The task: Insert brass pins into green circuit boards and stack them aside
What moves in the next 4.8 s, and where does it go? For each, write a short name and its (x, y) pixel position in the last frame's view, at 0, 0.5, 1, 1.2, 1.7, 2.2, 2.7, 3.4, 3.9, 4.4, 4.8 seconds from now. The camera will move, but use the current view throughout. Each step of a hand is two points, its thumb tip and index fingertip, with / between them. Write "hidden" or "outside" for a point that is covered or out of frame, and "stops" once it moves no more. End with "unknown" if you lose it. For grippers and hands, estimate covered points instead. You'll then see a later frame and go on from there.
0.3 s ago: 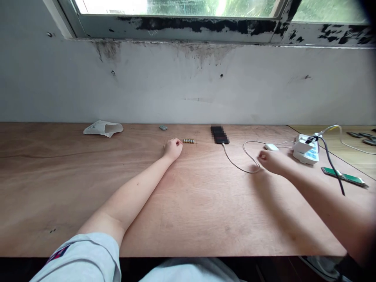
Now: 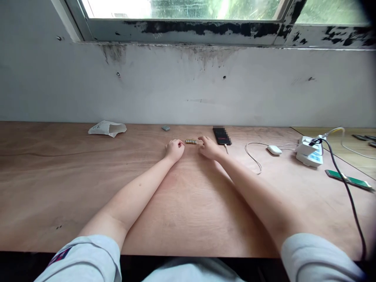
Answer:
green circuit board: hidden hidden (65, 147) (65, 147) (65, 147) (67, 152) (81, 150) (167, 134) (193, 148) stops
left hand: (182, 145)/(184, 146) (186, 148)/(186, 143) (189, 149)/(187, 142) (189, 149)/(187, 143) (127, 145)/(124, 141) (81, 157)/(67, 158) (80, 155)/(72, 155) (152, 143)/(151, 139) (190, 152)/(191, 148) stops
right hand: (203, 149)/(199, 140) (198, 143)/(193, 140) (196, 143)/(192, 141) (196, 143)/(192, 142) (195, 143)/(193, 142) (196, 143)/(194, 142) (196, 142)/(194, 140) (199, 142)/(197, 137) (197, 142)/(194, 141) (198, 147)/(197, 146) (196, 148)/(194, 148)

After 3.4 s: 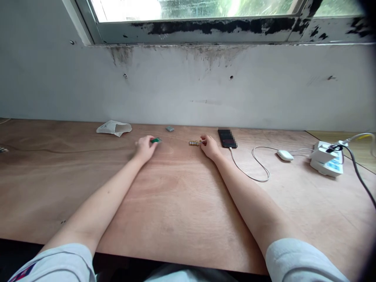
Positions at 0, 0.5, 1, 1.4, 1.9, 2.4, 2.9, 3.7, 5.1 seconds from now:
green circuit board: (154, 140) (193, 151) (191, 151) (191, 152) (192, 151) (192, 152) (192, 152) (191, 152) (193, 159)
left hand: (155, 143)/(154, 140) (193, 154)/(194, 150) (193, 155)/(193, 152) (193, 155)/(193, 152) (193, 155)/(194, 152) (194, 155)/(193, 152) (194, 155)/(193, 152) (194, 155)/(192, 152) (178, 142)/(180, 145)
right hand: (203, 144)/(200, 139) (201, 144)/(198, 143) (201, 149)/(201, 148) (199, 150)/(197, 150) (198, 150)/(195, 151) (197, 150)/(196, 151) (197, 150)/(195, 150) (197, 151)/(195, 153) (191, 162)/(192, 160)

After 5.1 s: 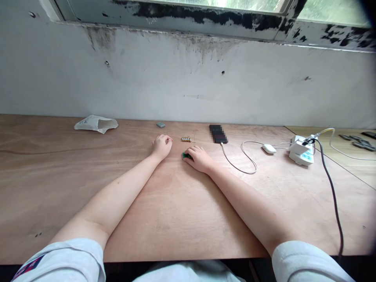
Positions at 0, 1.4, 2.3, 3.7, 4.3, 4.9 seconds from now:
green circuit board: (187, 156) (344, 181) stops
green circuit board: hidden hidden hidden (43, 152) (43, 152) (58, 150)
row of brass pins: (186, 139) (186, 139) hidden hidden hidden (194, 145)
left hand: (170, 139)/(172, 142) (169, 140)/(171, 143) (169, 141)/(171, 144) (170, 142)/(172, 145) (166, 141)/(168, 144) (62, 154)/(45, 151)
right hand: (185, 159)/(185, 156) (285, 153)/(286, 162) (183, 140)/(184, 136) (191, 146)/(188, 139) (188, 144)/(193, 144) (193, 148)/(198, 138)

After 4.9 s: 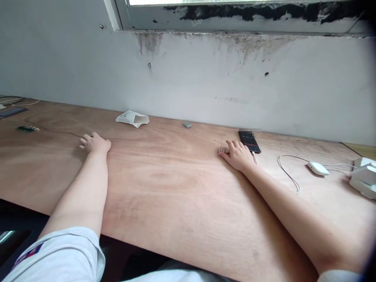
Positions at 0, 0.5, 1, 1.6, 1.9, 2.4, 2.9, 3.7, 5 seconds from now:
green circuit board: (107, 137) (112, 137) (157, 138) (222, 150) (223, 149) (223, 149) (223, 149) (227, 154) (226, 159)
left hand: (107, 140)/(96, 137) (115, 140)/(107, 139) (157, 140)/(154, 138) (215, 151)/(214, 148) (215, 151)/(215, 148) (215, 151)/(215, 148) (215, 150)/(215, 148) (216, 156)/(220, 152) (218, 163)/(220, 157)
right hand: (221, 152)/(226, 143) (230, 155)/(231, 155) (232, 153)/(227, 152) (230, 154)/(226, 151) (227, 153)/(224, 152) (228, 152)/(222, 147) (225, 151)/(221, 148) (227, 151)/(222, 149) (223, 156)/(220, 155)

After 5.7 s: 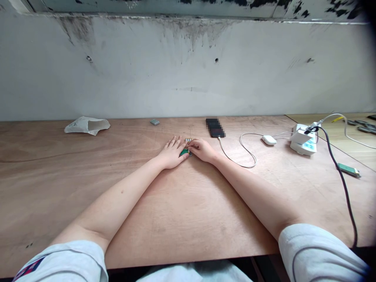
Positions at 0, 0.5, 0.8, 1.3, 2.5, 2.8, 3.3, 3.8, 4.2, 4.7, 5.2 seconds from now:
green circuit board: (184, 152) (185, 152) (185, 152) hidden (189, 160) (242, 180) (297, 177) (352, 173) stops
right hand: (190, 148)/(186, 148) (189, 140)/(189, 139) (187, 143)/(191, 136) (186, 145)/(190, 138) (190, 163)/(190, 161) (244, 182)/(233, 175) (301, 158)/(312, 169) unknown

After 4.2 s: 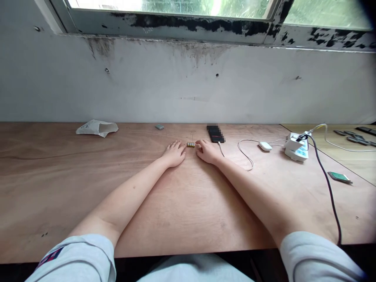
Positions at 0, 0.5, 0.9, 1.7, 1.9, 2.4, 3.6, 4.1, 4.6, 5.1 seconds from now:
green circuit board: hidden (56, 159) (56, 159) (61, 158) (61, 158) (108, 152) (192, 159) stops
left hand: (185, 152)/(186, 145) (185, 152)/(187, 145) (185, 152)/(186, 145) (71, 159)/(53, 156) (69, 162)/(53, 162) (111, 154)/(105, 153) (190, 163)/(188, 158) (187, 163)/(188, 158) (189, 163)/(188, 158) (189, 162)/(191, 156)
right hand: (200, 151)/(196, 144) (190, 147)/(186, 143) (189, 146)/(185, 144) (194, 148)/(186, 142) (190, 146)/(185, 145) (193, 142)/(194, 143) (193, 144)/(194, 138) (202, 147)/(198, 141) (198, 153)/(194, 154) (194, 147)/(195, 151)

